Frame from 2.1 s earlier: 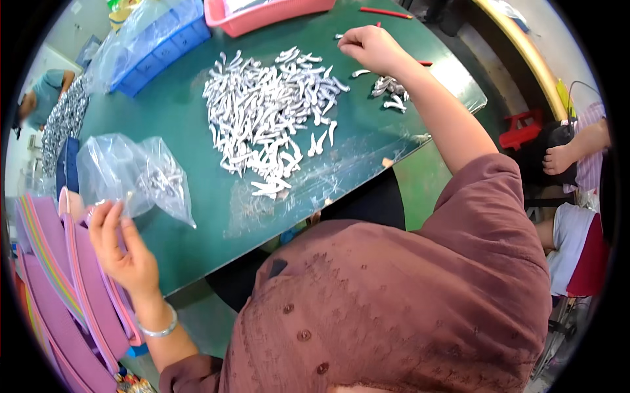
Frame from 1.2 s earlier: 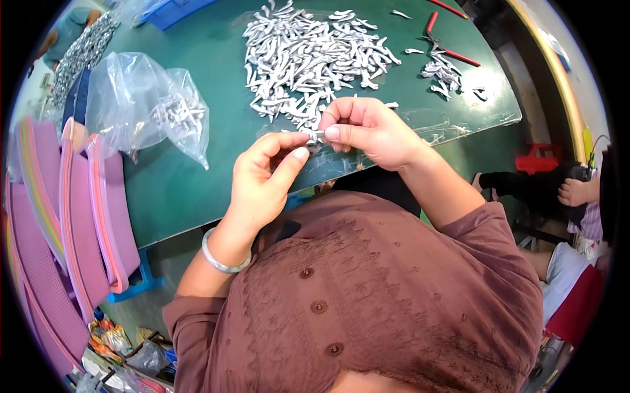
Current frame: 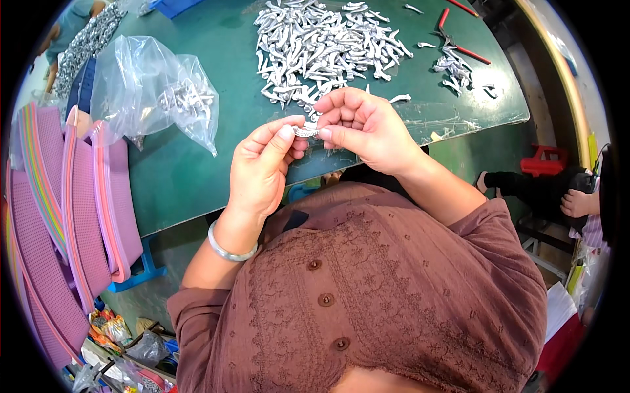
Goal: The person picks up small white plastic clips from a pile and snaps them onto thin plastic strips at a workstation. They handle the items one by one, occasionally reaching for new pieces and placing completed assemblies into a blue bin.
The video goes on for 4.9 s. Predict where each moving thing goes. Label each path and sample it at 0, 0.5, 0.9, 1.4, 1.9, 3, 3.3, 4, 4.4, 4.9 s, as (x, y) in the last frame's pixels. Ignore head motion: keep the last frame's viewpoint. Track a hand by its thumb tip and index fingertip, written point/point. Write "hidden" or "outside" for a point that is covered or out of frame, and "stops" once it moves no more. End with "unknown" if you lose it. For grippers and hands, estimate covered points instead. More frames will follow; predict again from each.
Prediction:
small white curved plastic piece: (306, 132) (294, 135) (284, 145) hidden hidden hidden hidden hidden hidden hidden
small white curved plastic piece: hidden hidden (342, 84) (315, 106) (307, 115) hidden hidden hidden hidden hidden
small white curved plastic piece: (400, 98) (400, 98) (400, 98) (400, 98) (400, 98) (400, 98) (397, 95) (308, 124) (303, 128) (300, 130)
left hand: (286, 128)/(299, 119) (274, 126)/(289, 123) (273, 125)/(291, 122) (292, 124)/(306, 117) (287, 126)/(298, 122) (287, 129)/(301, 131) (291, 134)/(304, 134) (293, 140)/(309, 138) (293, 140)/(307, 137) (291, 138)/(301, 135)
right hand: (326, 129)/(317, 109) (352, 94)/(345, 87) (348, 85)/(348, 80) (335, 110)/(332, 105) (329, 118)/(324, 110) (427, 91)/(426, 81) (400, 96)/(397, 89) (321, 115)/(320, 113) (322, 117)/(320, 115) (318, 120)/(315, 118)

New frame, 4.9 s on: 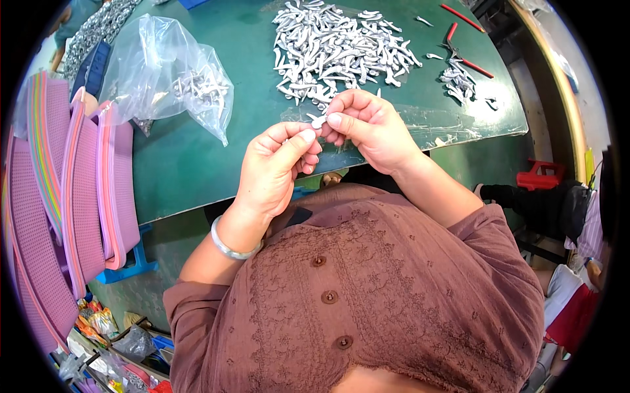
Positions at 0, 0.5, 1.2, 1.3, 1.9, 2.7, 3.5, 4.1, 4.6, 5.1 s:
small white curved plastic piece: (320, 122) (319, 121) (321, 118) (321, 117) (345, 112) hidden (446, 96) stops
small white curved plastic piece: hidden hidden hidden hidden hidden hidden (341, 124) (319, 131) (318, 132) (309, 126)
left hand: (306, 131)/(315, 130) (308, 128)/(312, 129) (310, 124)/(314, 124) (309, 124)/(315, 124) (304, 123)/(314, 126) (290, 132)/(301, 132) (328, 132)/(334, 133) (318, 140)/(316, 139) (324, 142)/(318, 141) (303, 123)/(304, 127)
right hand: (333, 116)/(330, 114) (335, 120)/(334, 115) (338, 119)/(338, 114) (338, 120)/(338, 114) (355, 112)/(354, 107) (423, 93)/(424, 88) (357, 119)/(342, 106) (329, 130)/(318, 104) (329, 130)/(318, 103) (325, 137)/(312, 115)

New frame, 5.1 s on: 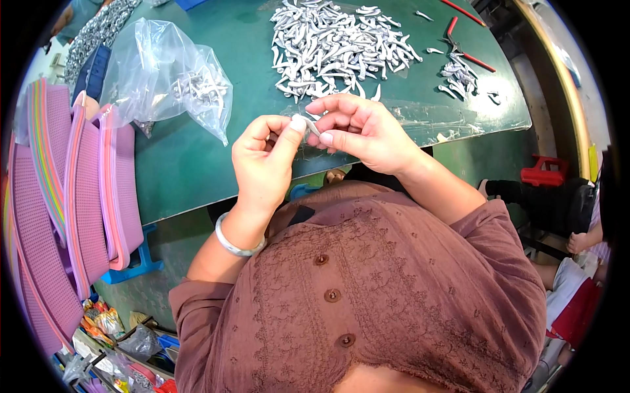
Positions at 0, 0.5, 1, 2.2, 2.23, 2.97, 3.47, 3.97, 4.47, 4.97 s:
small white curved plastic piece: (308, 124) (307, 121) (307, 125) (295, 148) (295, 149) hidden hidden hidden hidden hidden
small white curved plastic piece: hidden hidden hidden (336, 116) (336, 113) (322, 120) (464, 91) hidden hidden hidden
small white curved plastic piece: (377, 93) (377, 93) (377, 93) (377, 93) (377, 93) (377, 93) (377, 93) (380, 97) (332, 129) (328, 131)
left hand: (302, 121)/(302, 125) (290, 122)/(300, 126) (287, 122)/(301, 119) (298, 128)/(301, 120) (300, 128)/(303, 119) (316, 132)/(316, 116) (287, 130)/(294, 124) (288, 133)/(296, 129) (321, 137)/(328, 131) (325, 140)/(328, 132)
right hand: (324, 135)/(310, 113) (328, 129)/(320, 106) (333, 128)/(323, 99) (349, 121)/(352, 116) (349, 120)/(351, 115) (346, 121)/(350, 115) (455, 92)/(458, 88) (387, 99)/(384, 93) (343, 131)/(349, 124) (338, 134)/(345, 128)

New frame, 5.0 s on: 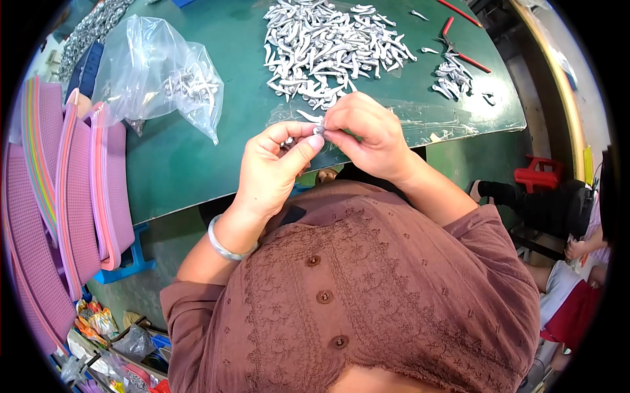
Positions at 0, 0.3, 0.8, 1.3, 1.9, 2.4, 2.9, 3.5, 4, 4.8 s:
small white curved plastic piece: (319, 130) (314, 127) (309, 125) (306, 126) (302, 131) (280, 143) hidden hidden hidden hidden
small white curved plastic piece: hidden hidden hidden hidden (315, 124) (313, 124) (318, 144) (310, 124) (308, 126) (309, 129)
left hand: (316, 139)/(319, 131) (302, 133)/(306, 127) (287, 127)/(295, 128) (290, 132)/(295, 116) (285, 132)/(291, 118) (265, 127)/(276, 118) (310, 145)/(311, 154) (303, 135)/(303, 126) (305, 139)/(306, 126) (308, 145)/(306, 134)
right hand: (329, 134)/(336, 127) (329, 133)/(326, 117) (334, 114)/(322, 108) (329, 125)/(321, 109) (351, 100)/(338, 95) (336, 127)/(331, 119) (325, 135)/(320, 131) (325, 131)/(314, 119) (324, 132)/(312, 121) (324, 133)/(310, 124)

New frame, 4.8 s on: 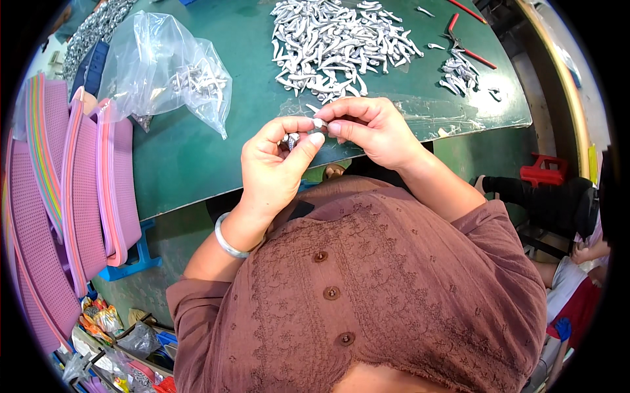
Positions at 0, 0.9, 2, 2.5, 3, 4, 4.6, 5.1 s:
small white curved plastic piece: (319, 123) (314, 122) (282, 147) hidden hidden hidden hidden hidden
small white curved plastic piece: (313, 108) (313, 108) (321, 111) (307, 128) (306, 126) (313, 122) (317, 126) (307, 129)
left hand: (318, 139)/(315, 128) (294, 122)/(304, 126) (274, 123)/(284, 115) (296, 118)/(311, 132) (284, 119)/(314, 134) (294, 123)/(306, 133) (306, 135)/(307, 120) (297, 135)/(298, 122)
right hand: (333, 127)/(320, 118) (342, 111)/(323, 103) (340, 115)/(335, 105) (326, 133)/(318, 128) (329, 128)/(317, 122) (340, 114)/(326, 105) (340, 120)/(329, 119) (343, 111)/(336, 107)

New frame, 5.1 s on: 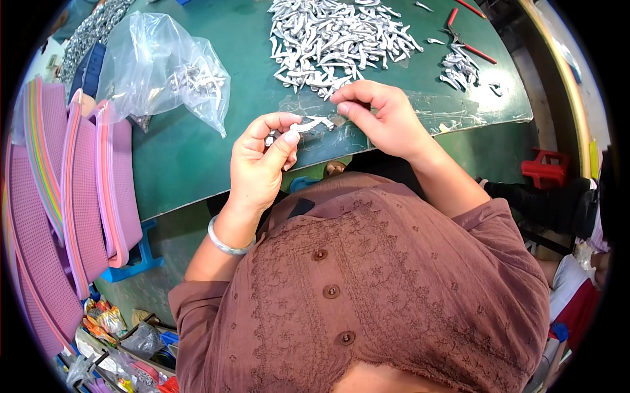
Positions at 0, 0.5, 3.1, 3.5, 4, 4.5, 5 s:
small white curved plastic piece: hidden hidden (385, 43) (380, 41) outside outside hidden
right hand: (342, 108)/(335, 103) (332, 131)/(334, 119) (393, 48)/(394, 47) (390, 43)/(390, 42) outside (385, 8)/(385, 3) (334, 130)/(333, 122)

